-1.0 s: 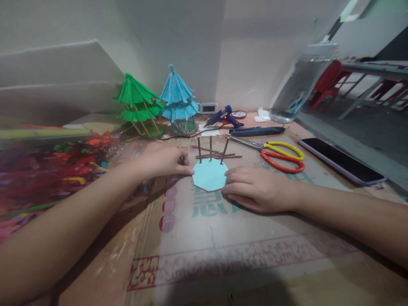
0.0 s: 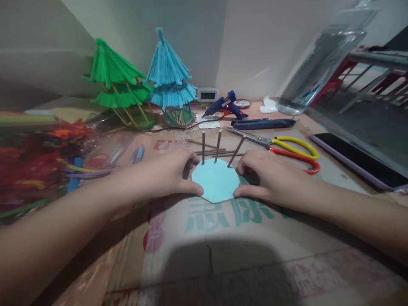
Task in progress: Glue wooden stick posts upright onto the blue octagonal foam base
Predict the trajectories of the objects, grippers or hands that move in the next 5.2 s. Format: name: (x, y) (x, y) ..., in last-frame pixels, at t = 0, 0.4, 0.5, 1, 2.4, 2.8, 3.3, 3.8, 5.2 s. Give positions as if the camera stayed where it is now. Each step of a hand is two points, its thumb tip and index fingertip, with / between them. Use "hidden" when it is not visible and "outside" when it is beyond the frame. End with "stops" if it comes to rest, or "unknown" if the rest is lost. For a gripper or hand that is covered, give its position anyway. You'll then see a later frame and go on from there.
blue octagonal foam base with posts: (215, 180) (222, 162) (227, 158) (231, 159) (225, 168) (224, 172) (224, 173) (222, 171) (212, 182)
left hand: (204, 192)/(199, 165) (211, 169)/(209, 140) (216, 166)/(215, 139) (217, 168)/(218, 157) (209, 143)/(204, 126) (208, 138)/(202, 141) (208, 139)/(202, 138) (206, 137)/(207, 146) (206, 167)/(207, 157)
right hand: (231, 193)/(242, 176) (233, 184)/(232, 165) (238, 177)/(232, 162) (245, 173)/(233, 164) (246, 169)/(218, 155) (242, 172)/(217, 156) (242, 172)/(217, 155) (242, 171)/(217, 155) (279, 166)/(251, 151)

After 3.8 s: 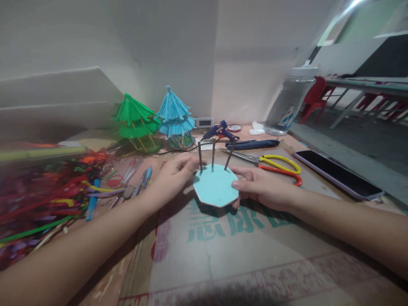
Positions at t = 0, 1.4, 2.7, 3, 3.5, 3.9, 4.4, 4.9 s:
blue octagonal foam base with posts: (215, 186) (209, 197) (216, 202) stops
dark blue hot glue gun: (219, 130) (219, 130) (231, 120) (240, 131) (244, 140) (243, 141) (241, 144) (239, 143)
brown wooden stick: (203, 166) (203, 166) (200, 166) (206, 165) (189, 156) (190, 159) (183, 155) (183, 160)
left hand: (201, 160)/(204, 166) (204, 184)/(205, 176) (191, 169)/(197, 170) (204, 164)/(205, 169) (188, 159)/(189, 160) (188, 159)/(190, 159) (184, 153)/(179, 144) (181, 150)/(186, 147)
right hand: (230, 185)/(213, 173) (257, 180)/(239, 169) (224, 131)/(226, 134) (228, 141)/(226, 142) (229, 147)/(229, 153) (228, 149)/(230, 157) (227, 152)/(229, 157) (226, 152)/(228, 155)

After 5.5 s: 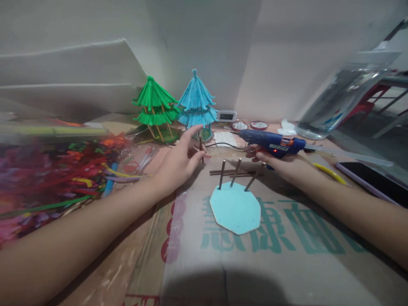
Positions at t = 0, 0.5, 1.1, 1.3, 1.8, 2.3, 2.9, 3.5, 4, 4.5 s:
dark blue hot glue gun: (274, 144) (273, 150) (269, 152) (270, 151) (268, 151) (269, 151) (267, 151) (290, 109) (243, 120) (241, 129)
brown wooden stick: (201, 148) (205, 153) (211, 156) (211, 155) (213, 155) (213, 155) (212, 155) (204, 152) (204, 149) (199, 141)
left hand: (203, 152)/(203, 129) (207, 157)/(212, 152) (210, 161)/(216, 154) (211, 160)/(216, 154) (211, 161)/(217, 156) (210, 161)/(216, 155) (209, 160)/(216, 156) (208, 155)/(210, 156) (207, 153)/(209, 159) (205, 141)/(200, 138)
right hand: (253, 152)/(252, 152) (255, 157)/(252, 165) (254, 161)/(263, 173) (254, 161)/(264, 172) (253, 161)/(262, 172) (254, 161)/(263, 172) (252, 162)/(259, 174) (274, 117)/(265, 125) (239, 129)/(242, 128) (272, 129)/(272, 124)

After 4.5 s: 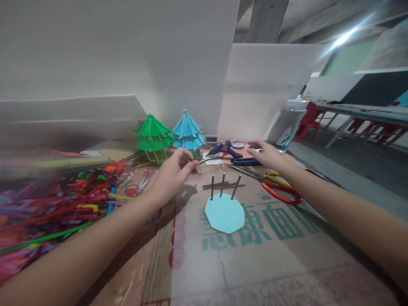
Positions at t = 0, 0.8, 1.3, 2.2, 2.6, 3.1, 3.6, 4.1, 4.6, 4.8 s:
brown wooden stick: (193, 162) (199, 177) (204, 187) (207, 195) (207, 195) (207, 196) (209, 197) stops
right hand: (246, 149)/(246, 145) (228, 238)/(220, 236) (231, 241)/(221, 240) (230, 241)/(223, 242) (232, 240)/(225, 243) (231, 241)/(225, 244) (232, 241)/(225, 245) (231, 241)/(225, 245) (233, 240)/(223, 242) (232, 241)/(222, 242)

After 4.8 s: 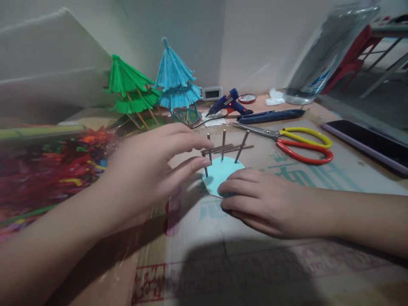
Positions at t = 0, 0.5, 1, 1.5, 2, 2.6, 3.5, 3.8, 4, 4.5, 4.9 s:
blue octagonal foam base with posts: (223, 177) (224, 177) (224, 178) (224, 177) (224, 177) (224, 177) (225, 174) (228, 170) (228, 170) (232, 167) (226, 170)
brown wooden stick: (205, 164) (206, 164) (206, 165) (207, 165) (206, 165) (206, 164) (210, 162) (213, 159) (215, 159) (213, 158) (207, 149)
left hand: (208, 159)/(213, 147) (209, 159)/(207, 159) (209, 164)/(206, 167) (209, 165)/(205, 168) (210, 165)/(205, 169) (209, 166)/(208, 160) (202, 160)/(203, 155) (207, 164)/(207, 163) (209, 166)/(209, 167) (209, 165)/(210, 165) (204, 163)/(209, 162)
right hand: (236, 211)/(224, 211) (236, 211)/(224, 212) (236, 212)/(225, 212) (236, 211)/(225, 212) (235, 211)/(225, 211) (236, 211)/(223, 210) (237, 199)/(230, 203) (245, 191)/(242, 198) (241, 185)/(241, 189) (256, 176)/(265, 173) (246, 195)/(249, 194)

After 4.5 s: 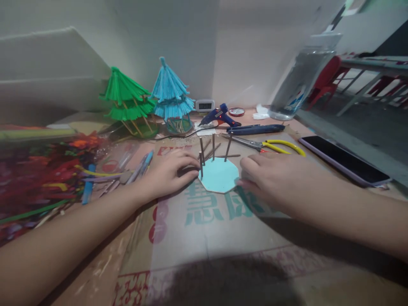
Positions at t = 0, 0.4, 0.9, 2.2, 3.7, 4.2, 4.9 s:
brown wooden stick: (201, 166) (196, 157) (196, 155) hidden (204, 157) (215, 164) (218, 173)
left hand: (197, 172)/(199, 173) (193, 170)/(198, 169) (192, 167)/(199, 164) (195, 163)/(195, 159) (191, 168)/(201, 169) (196, 175)/(206, 179) (196, 172)/(202, 172)
right hand: (239, 183)/(247, 181) (229, 201)/(233, 201) (222, 219)/(217, 217) unknown

